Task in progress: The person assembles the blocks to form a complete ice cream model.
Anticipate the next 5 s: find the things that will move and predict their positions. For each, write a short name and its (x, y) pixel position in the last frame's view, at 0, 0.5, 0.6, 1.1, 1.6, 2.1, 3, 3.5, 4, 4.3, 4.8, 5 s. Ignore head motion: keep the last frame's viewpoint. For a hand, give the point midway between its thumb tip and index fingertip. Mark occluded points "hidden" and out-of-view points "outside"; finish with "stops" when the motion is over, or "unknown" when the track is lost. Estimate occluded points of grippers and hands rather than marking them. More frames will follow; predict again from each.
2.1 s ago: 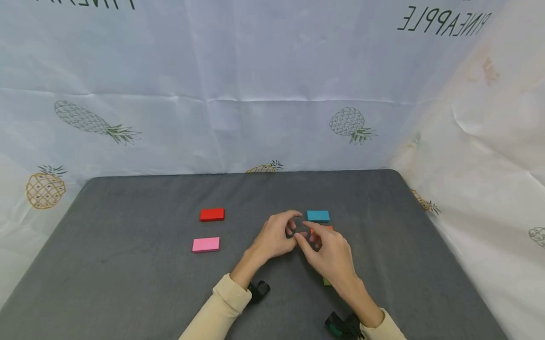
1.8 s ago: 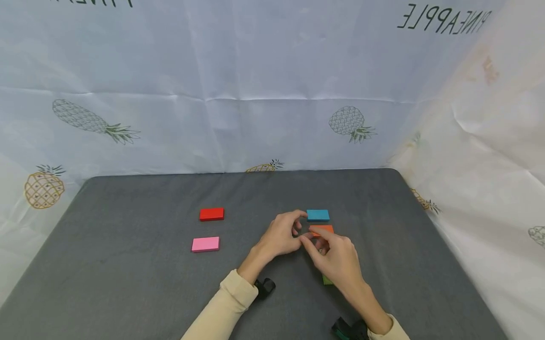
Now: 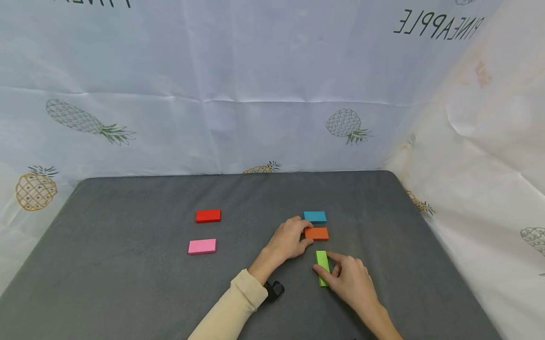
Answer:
orange block: (317, 233) (310, 236) (308, 236) (292, 234) (273, 236) (263, 238) stops
lime green block: (324, 268) (320, 267) (319, 267) (307, 267) (288, 270) (270, 269) (266, 267) stops
left hand: (315, 237) (306, 238) (305, 239) (288, 239) (267, 242) (257, 245) stops
right hand: (320, 264) (316, 263) (315, 263) (303, 264) (282, 266) (263, 265) (260, 262) (259, 261) (260, 260) (259, 261) (259, 261) (264, 258)

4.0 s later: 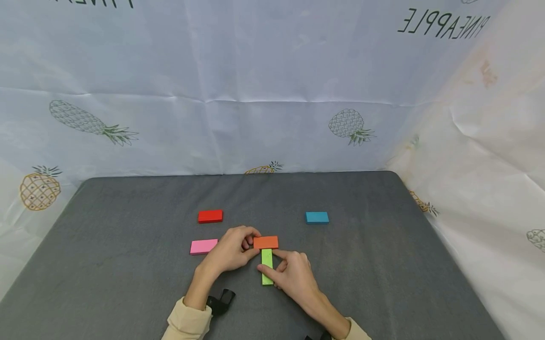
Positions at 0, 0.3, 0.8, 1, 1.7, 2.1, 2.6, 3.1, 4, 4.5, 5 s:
right hand: (262, 261) (261, 262) (261, 262) (266, 259) (283, 245) (294, 240) (311, 227) (319, 222) (318, 221) stops

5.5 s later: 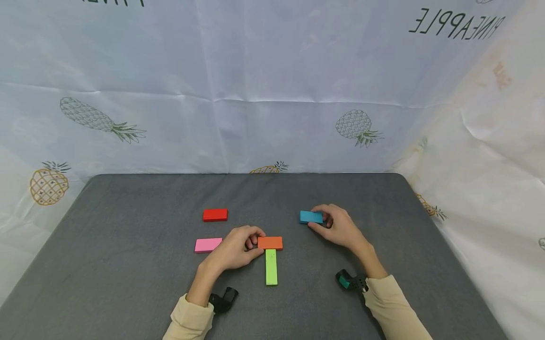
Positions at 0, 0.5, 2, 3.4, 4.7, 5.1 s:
blue block: (312, 217) (295, 216) (275, 222) (270, 231) stops
right hand: (311, 221) (293, 220) (280, 224) (276, 233) stops

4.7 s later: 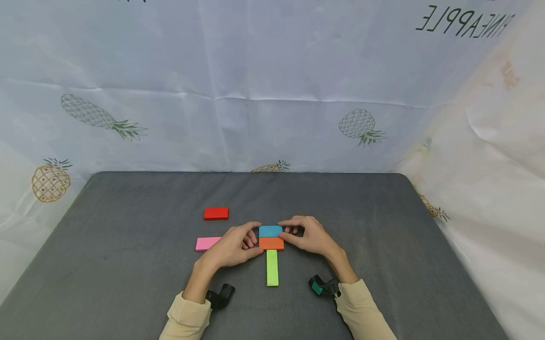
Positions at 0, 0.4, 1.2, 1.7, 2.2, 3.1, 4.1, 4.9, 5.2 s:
left hand: (261, 242) (261, 242) (260, 248) (233, 246) (209, 242) (200, 248) (201, 251) stops

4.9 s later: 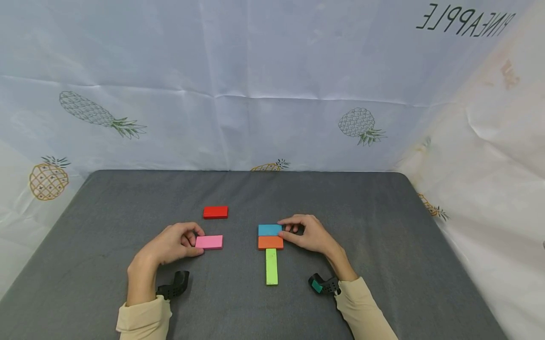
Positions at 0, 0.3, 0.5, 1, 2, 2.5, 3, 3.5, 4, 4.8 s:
pink block: (209, 242) (211, 240) (213, 239) (218, 232) (243, 217) (249, 218) (250, 218) (251, 217) (252, 218) (264, 218)
left hand: (200, 250) (203, 249) (204, 248) (210, 241) (235, 224) (241, 223) (243, 223) (243, 221) (242, 220) (252, 221)

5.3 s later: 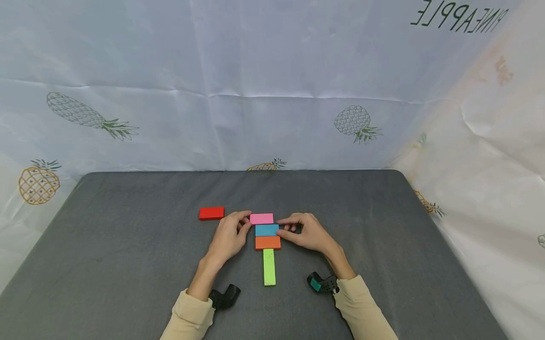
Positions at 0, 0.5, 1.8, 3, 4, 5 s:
left hand: (250, 221) (253, 221) (255, 221) (255, 221) (254, 221) (211, 209)

